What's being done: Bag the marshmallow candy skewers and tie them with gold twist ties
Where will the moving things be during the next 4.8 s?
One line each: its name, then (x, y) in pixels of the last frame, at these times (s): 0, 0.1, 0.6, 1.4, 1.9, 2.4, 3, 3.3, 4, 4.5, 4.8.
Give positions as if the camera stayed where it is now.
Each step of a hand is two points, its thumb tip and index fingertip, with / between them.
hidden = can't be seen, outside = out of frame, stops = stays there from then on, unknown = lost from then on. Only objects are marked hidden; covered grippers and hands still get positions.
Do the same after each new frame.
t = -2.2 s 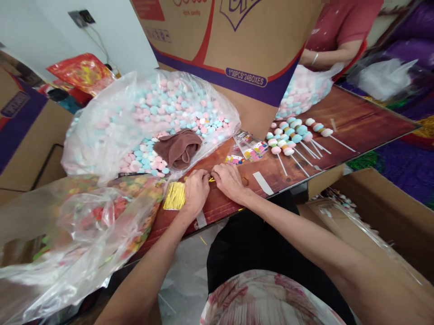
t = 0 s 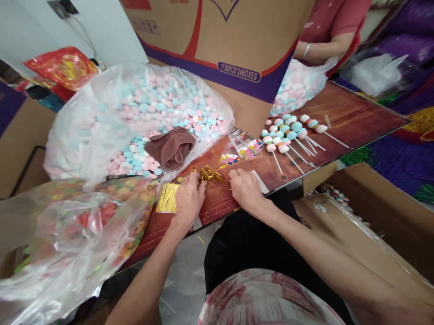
clear printed candy bag: (229, 158) (229, 158) (229, 158) (235, 154) (262, 175) (261, 171) (248, 164) (239, 159) (236, 159) (238, 163) (232, 164)
marshmallow skewer with pink bottom piece: (269, 142) (269, 142) (269, 142) (269, 142) (269, 142) (269, 142) (269, 142) (269, 142) (276, 166) (266, 173) (261, 173)
left hand: (204, 182)/(201, 178) (202, 179)/(201, 176) (189, 182)/(191, 176) (227, 161)/(236, 166) (266, 170)/(262, 168) (254, 165)/(252, 166) (243, 158)/(237, 159) (234, 152)/(232, 156) (228, 156)/(231, 160) (238, 155)/(235, 160) (233, 157)/(230, 162)
right hand: (234, 178)/(231, 180) (225, 177)/(221, 178) (245, 168)/(240, 169) (245, 158)/(243, 163) (275, 178)/(273, 175) (273, 167)/(274, 184) (269, 160)/(274, 175) (272, 153)/(273, 153) (304, 180)/(299, 182) (296, 183)/(291, 185) (289, 185)/(284, 187)

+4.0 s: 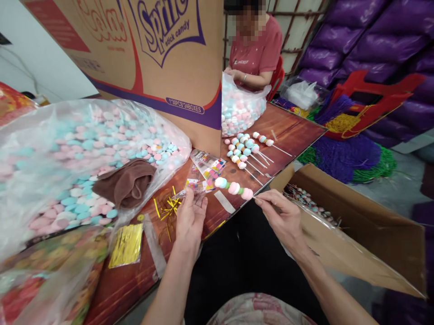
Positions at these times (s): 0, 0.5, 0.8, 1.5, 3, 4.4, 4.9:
clear printed candy bag: (197, 187) (196, 194) (191, 195) (192, 192) (204, 195) (203, 198) (198, 194)
marshmallow skewer with pink bottom piece: (234, 189) (226, 198) (222, 199) (216, 200) (211, 200) (205, 199) (199, 194)
left hand: (189, 186)/(193, 188) (195, 186)/(195, 189) (190, 189)/(191, 192) (202, 189)/(205, 190) (213, 193)/(219, 196) (213, 194)/(217, 199) (210, 195)/(214, 200)
right hand: (258, 200)/(255, 201) (252, 204)/(248, 206) (247, 207)/(243, 209) (240, 211)/(238, 217) (228, 214)/(227, 223) (220, 211)/(217, 210) (219, 226)/(222, 238)

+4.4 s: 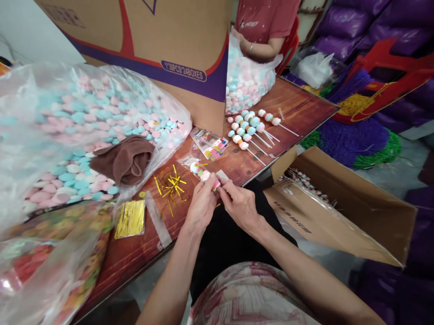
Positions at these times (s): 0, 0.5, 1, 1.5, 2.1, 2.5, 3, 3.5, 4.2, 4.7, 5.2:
clear printed candy bag: (204, 175) (200, 170) (203, 166) (205, 169) (178, 175) (138, 200) (123, 203) (164, 180) (183, 173) (200, 171) (195, 170)
marshmallow skewer with pink bottom piece: (206, 177) (200, 171) (204, 167) (205, 170) (178, 176) (140, 201) (123, 204) (164, 181) (183, 174) (200, 172) (195, 171)
gold twist tie: hidden hidden hidden hidden hidden hidden hidden (164, 202) (184, 195) (197, 193) (197, 189)
left hand: (214, 171)/(219, 177) (211, 172)/(216, 177) (209, 179)/(211, 185) (207, 191)/(212, 183) (199, 190)/(205, 185) (152, 218)/(159, 209) (137, 217)/(136, 223) (163, 199)/(159, 200) (183, 191)/(180, 199) (197, 190)/(200, 192) (198, 188)/(197, 191)
right hand: (221, 188)/(218, 188) (221, 202)/(224, 213) (217, 194)/(217, 203) (216, 194)/(217, 204) (201, 197)/(203, 203) (169, 225)/(176, 241) (174, 202)/(173, 207) (167, 198)/(172, 203) (188, 193)/(192, 198) (201, 189)/(201, 191) (209, 192)/(198, 192)

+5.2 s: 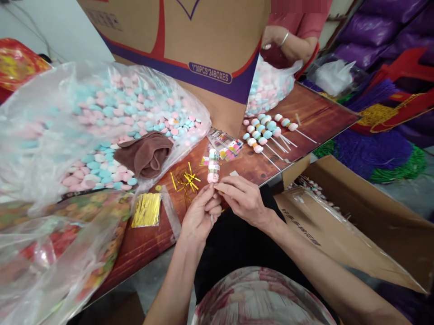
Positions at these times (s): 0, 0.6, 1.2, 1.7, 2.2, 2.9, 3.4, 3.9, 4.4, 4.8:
clear printed candy bag: (214, 167) (246, 197) (277, 163) hidden hidden hidden hidden hidden hidden hidden
marshmallow skewer with pink bottom piece: (214, 168) (246, 195) (277, 164) hidden hidden hidden hidden hidden hidden hidden
gold twist tie: (214, 186) (249, 173) (284, 184) hidden hidden hidden hidden hidden hidden hidden
clear printed candy bag: (205, 161) (205, 161) (205, 161) (208, 156) (234, 166) (239, 172) (228, 165) (222, 159) (224, 163) (224, 165)
marshmallow skewer with blue bottom piece: hidden hidden (276, 116) (276, 116) (276, 116) (276, 116) (276, 116) (262, 143) (269, 162) (256, 168)
left hand: (215, 185)/(213, 188) (225, 173)/(246, 193) (276, 180)/(278, 183) (208, 155)/(209, 156) (234, 168)/(231, 170) (236, 161)/(233, 169) (222, 156)/(216, 163) (209, 153)/(211, 159) (215, 153)/(218, 160) (218, 156)/(219, 163)
right hand: (227, 190)/(216, 189) (253, 180)/(252, 187) (288, 192)/(285, 200) (291, 177)/(286, 177) (238, 167)/(233, 170) (254, 160)/(261, 178) (277, 134)/(278, 137) (293, 159)/(288, 161) (304, 176)/(299, 180) (290, 184)/(286, 190)

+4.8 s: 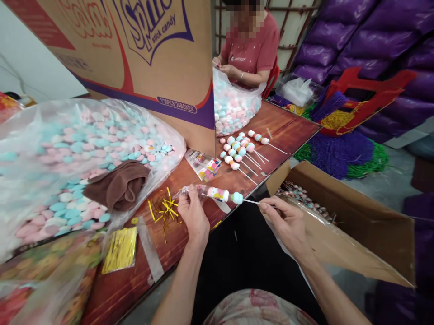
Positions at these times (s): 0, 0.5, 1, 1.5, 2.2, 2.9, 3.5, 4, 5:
clear printed candy bag: (201, 190) (197, 191) (202, 189) (208, 187) (208, 197) (204, 192) (203, 199) (201, 192) (108, 232)
marshmallow skewer with blue bottom piece: (224, 195) (220, 197) (216, 198) (213, 192) (213, 201) (205, 193) (204, 200) (201, 192) (108, 233)
left hand: (192, 184)/(196, 189) (188, 183)/(196, 187) (207, 185)/(214, 187) (209, 184)/(220, 191) (204, 181)/(214, 190) (215, 188)/(218, 191) (201, 186)/(210, 190) (214, 193)/(217, 193) (142, 237)/(148, 234)
right hand: (263, 203)/(261, 209) (254, 216)/(250, 218) (242, 220)/(237, 223) (235, 214)/(232, 223) (239, 219)/(235, 225) (223, 218)/(219, 223) (227, 214)/(227, 223) (221, 218)/(224, 230) (176, 225)/(176, 233)

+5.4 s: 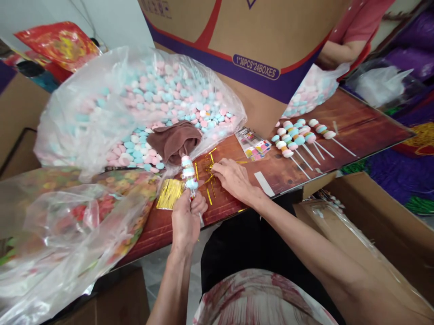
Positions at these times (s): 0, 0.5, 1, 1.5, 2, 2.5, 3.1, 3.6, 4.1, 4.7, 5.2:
clear printed candy bag: (189, 173) (207, 161) (236, 159) (253, 159) (262, 163) (263, 161) (270, 161) (298, 163) hidden hidden hidden
marshmallow skewer with blue bottom piece: (189, 174) (207, 162) (236, 160) (253, 159) (262, 164) (263, 162) (270, 161) (298, 164) hidden hidden hidden
gold twist tie: hidden (223, 166) (232, 179) (247, 177) (259, 182) (264, 183) (280, 186) (297, 192) hidden hidden hidden
clear printed candy bag: hidden hidden hidden hidden hidden hidden hidden hidden hidden (272, 156) (275, 165)
left hand: (193, 186)/(200, 191) (210, 175)/(205, 182) (233, 177)/(229, 178) (248, 174)/(244, 182) (257, 178)/(255, 182) (261, 179)/(257, 181) (269, 168)/(280, 176) (306, 186)/(302, 194) unknown
right hand: (217, 170)/(213, 173) (230, 169)/(229, 171) (236, 175)/(239, 182) (253, 178)/(252, 184) (265, 180)/(269, 186) (271, 182)/(266, 183) (289, 180)/(285, 188) (308, 194)/(296, 201) (369, 187)/(357, 185) (279, 157)/(274, 161) (280, 155)/(281, 167)

